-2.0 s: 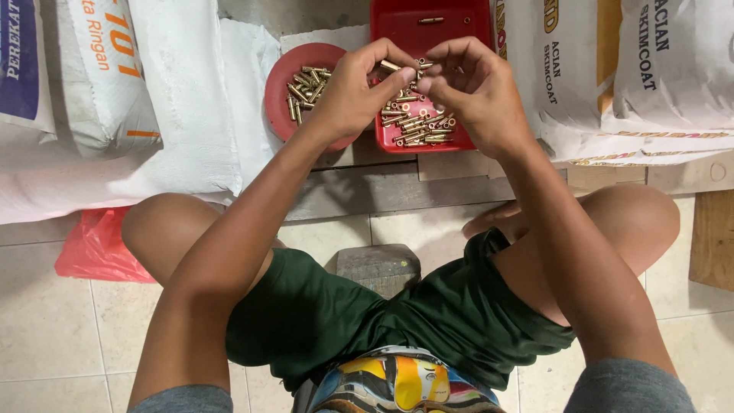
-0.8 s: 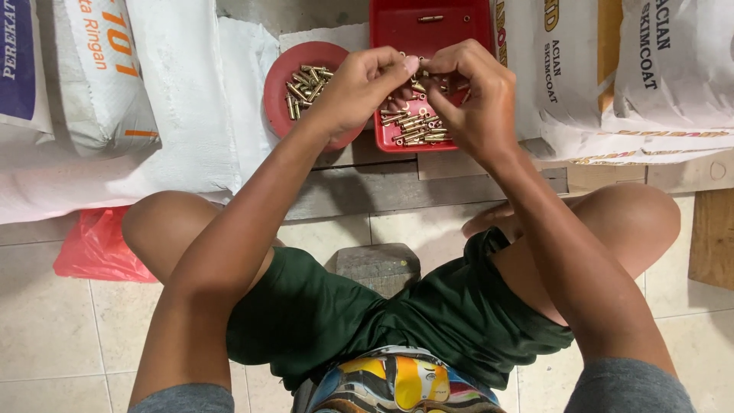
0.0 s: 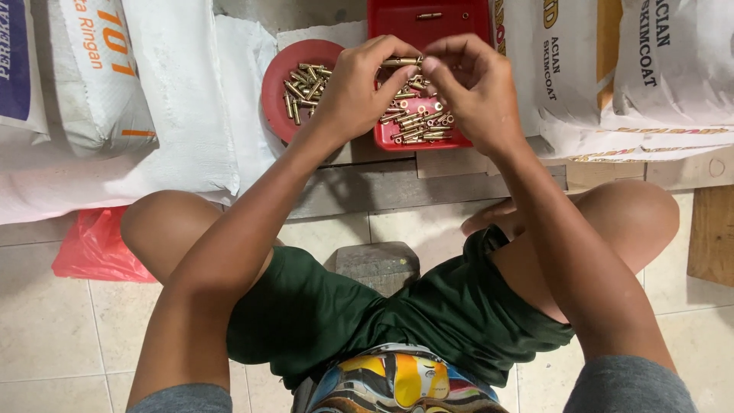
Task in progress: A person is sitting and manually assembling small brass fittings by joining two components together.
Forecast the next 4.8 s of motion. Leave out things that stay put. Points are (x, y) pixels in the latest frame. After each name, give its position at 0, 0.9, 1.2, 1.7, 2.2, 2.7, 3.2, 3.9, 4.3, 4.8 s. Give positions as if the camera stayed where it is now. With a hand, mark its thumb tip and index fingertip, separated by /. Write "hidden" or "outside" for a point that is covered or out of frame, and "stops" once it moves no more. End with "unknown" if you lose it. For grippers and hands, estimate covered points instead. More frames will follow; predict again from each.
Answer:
brass anchor bolt: (400, 62) (401, 62) (403, 69) (414, 67) (413, 45) hidden hidden hidden (407, 44) (428, 43)
left hand: (415, 67)/(417, 62) (412, 69)/(414, 61) (411, 73)/(411, 74) (405, 57)/(412, 76) (447, 52)/(442, 58) (440, 39)/(441, 69) (440, 49)/(439, 40) (434, 49)/(432, 74) (440, 54)/(439, 62) (429, 33)/(438, 27)
right hand: (424, 62)/(426, 56) (430, 55)/(425, 71) (423, 79)/(429, 70) (427, 70)/(428, 57) (456, 57)/(454, 51) (452, 53)/(450, 38) (425, 75)/(424, 72) (432, 78)/(427, 65) (447, 57)/(446, 55) (447, 60)/(445, 43)

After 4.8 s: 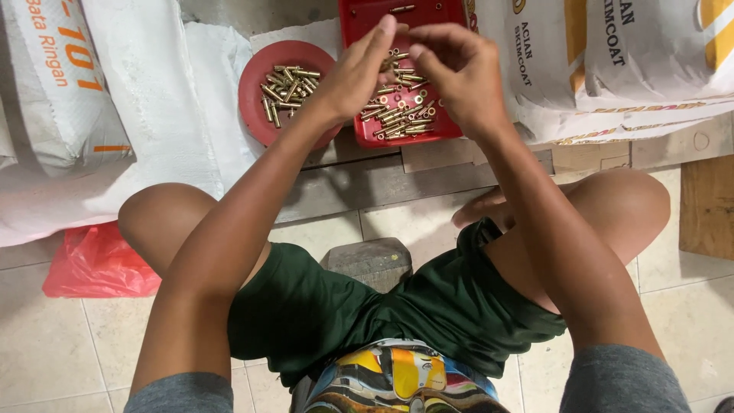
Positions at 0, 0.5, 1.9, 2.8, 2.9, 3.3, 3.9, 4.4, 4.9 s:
brass anchor bolt: (390, 35) (410, 33) (287, 79) hidden hidden hidden hidden hidden hidden
brass anchor bolt: hidden hidden hidden hidden (284, 105) (288, 108) (336, 91) (380, 91) (384, 97)
left hand: (387, 25)/(401, 18) (396, 38)/(405, 24) (309, 66)/(312, 60) (281, 128)/(285, 120) (279, 124)/(283, 122) (287, 120)/(287, 117) (341, 98)/(345, 87) (379, 89)/(375, 115) (382, 99)/(385, 110)
right hand: (411, 51)/(407, 34) (437, 34)/(430, 29) (356, 63)/(350, 54) (294, 126)/(281, 111) (299, 121)/(286, 112) (293, 123)/(288, 109) (350, 80)/(355, 85) (393, 85)/(386, 91) (392, 102)/(387, 88)

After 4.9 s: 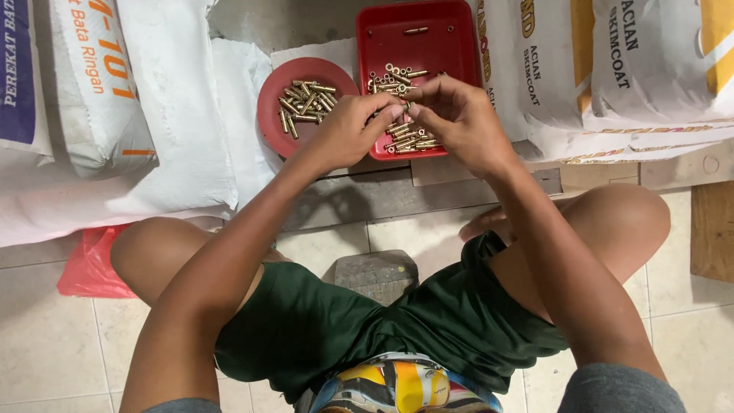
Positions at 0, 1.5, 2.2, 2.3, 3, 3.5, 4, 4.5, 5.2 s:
brass anchor bolt: (401, 108) (398, 101) (390, 100) (390, 99) (396, 78) (399, 97) (397, 96) (399, 93) (389, 82)
left hand: (399, 110)/(402, 120) (402, 106)/(405, 107) (407, 106)/(405, 98) (405, 103)/(405, 97) (405, 92)/(409, 101) (405, 107)/(401, 97) (401, 106)/(397, 95) (395, 107)/(393, 99) (413, 87)/(411, 92)
right hand: (409, 113)/(405, 100) (411, 104)/(409, 107) (415, 100)/(415, 107) (414, 111)/(411, 87) (410, 106)/(411, 91) (409, 109)/(413, 103) (408, 106)/(413, 91) (413, 107)/(417, 100) (424, 89)/(423, 99)

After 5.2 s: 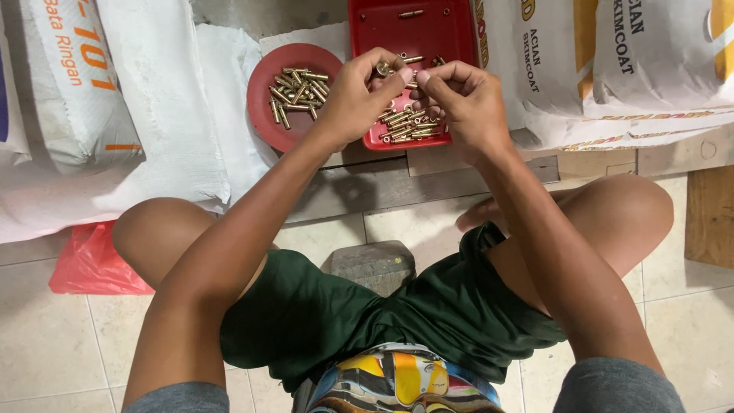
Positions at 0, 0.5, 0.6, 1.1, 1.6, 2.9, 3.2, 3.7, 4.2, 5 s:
brass anchor bolt: (383, 69) hidden hidden hidden (380, 68) (432, 55) (445, 49) hidden hidden hidden
left hand: (407, 73)/(405, 78) (399, 43)/(412, 69) (401, 47)/(419, 67) (401, 62)/(410, 101) (407, 72)/(406, 78) (417, 66)/(428, 49) (426, 53)/(434, 40) (413, 57)/(412, 40) (358, 53)/(359, 39) (321, 94)/(324, 88)
right hand: (419, 75)/(418, 86) (434, 60)/(429, 57) (415, 73)/(414, 62) (389, 97)/(396, 90) (405, 85)/(410, 68) (459, 50)/(449, 53) (474, 48)/(464, 53) (487, 41)/(482, 38) (541, 5)/(536, 25) (347, 123)/(337, 108)

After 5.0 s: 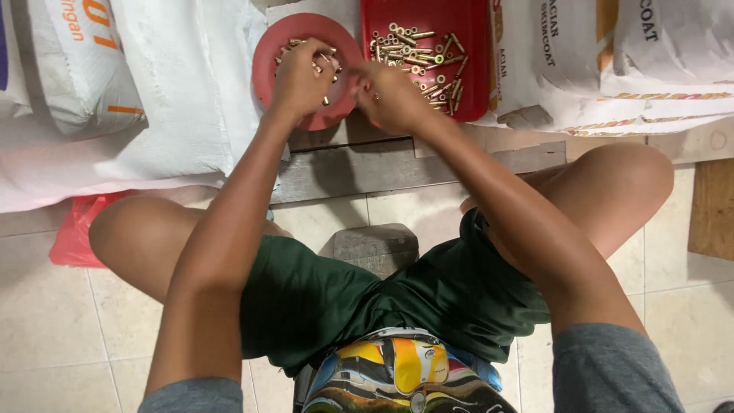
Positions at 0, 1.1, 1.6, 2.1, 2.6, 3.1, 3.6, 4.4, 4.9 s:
brass anchor bolt: hidden (324, 72) hidden hidden hidden (435, 32) (440, 43) (420, 86) (418, 83)
left hand: (330, 60)/(333, 54) (326, 74)/(331, 86) (418, 79)/(413, 85) (414, 96)/(413, 93) (412, 84)/(409, 84) (441, 48)/(438, 50) (434, 49)/(442, 48) (417, 91)/(413, 95) (411, 83)/(403, 111)
right hand: (357, 89)/(347, 74) (328, 80)/(328, 59) (477, 101)/(487, 89) (477, 107)/(482, 113) (485, 112)/(484, 103) (449, 27)/(445, 51) (453, 35)/(449, 40) (425, 79)/(426, 98) (427, 78)/(432, 97)

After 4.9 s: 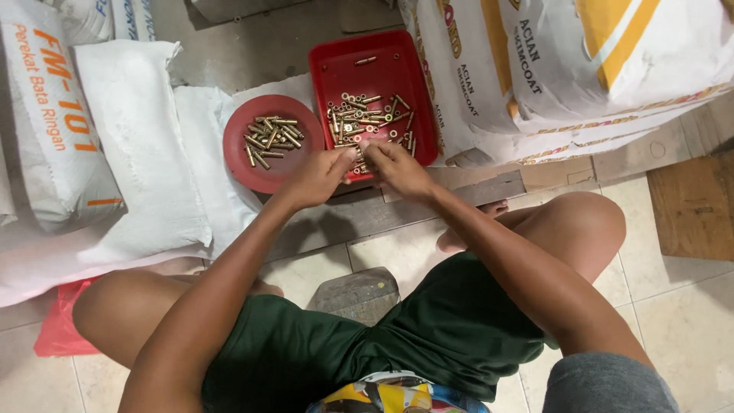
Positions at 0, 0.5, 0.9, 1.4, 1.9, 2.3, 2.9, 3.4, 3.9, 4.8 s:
left hand: (351, 154)/(350, 176) (346, 148)/(346, 167) (350, 157)/(350, 161) (353, 163)/(355, 163) (352, 160)/(352, 163) (352, 158)/(355, 158) (356, 162)/(358, 158) (354, 160)/(358, 155) (358, 156)/(356, 151) (356, 143)/(360, 135)
right hand: (363, 149)/(369, 164) (360, 152)/(358, 161) (364, 153)/(366, 165) (365, 150)/(365, 164) (364, 149)/(363, 153) (366, 144)/(365, 152) (367, 155)/(365, 162) (367, 160)/(363, 146) (366, 149)/(363, 152) (372, 132)/(373, 150)

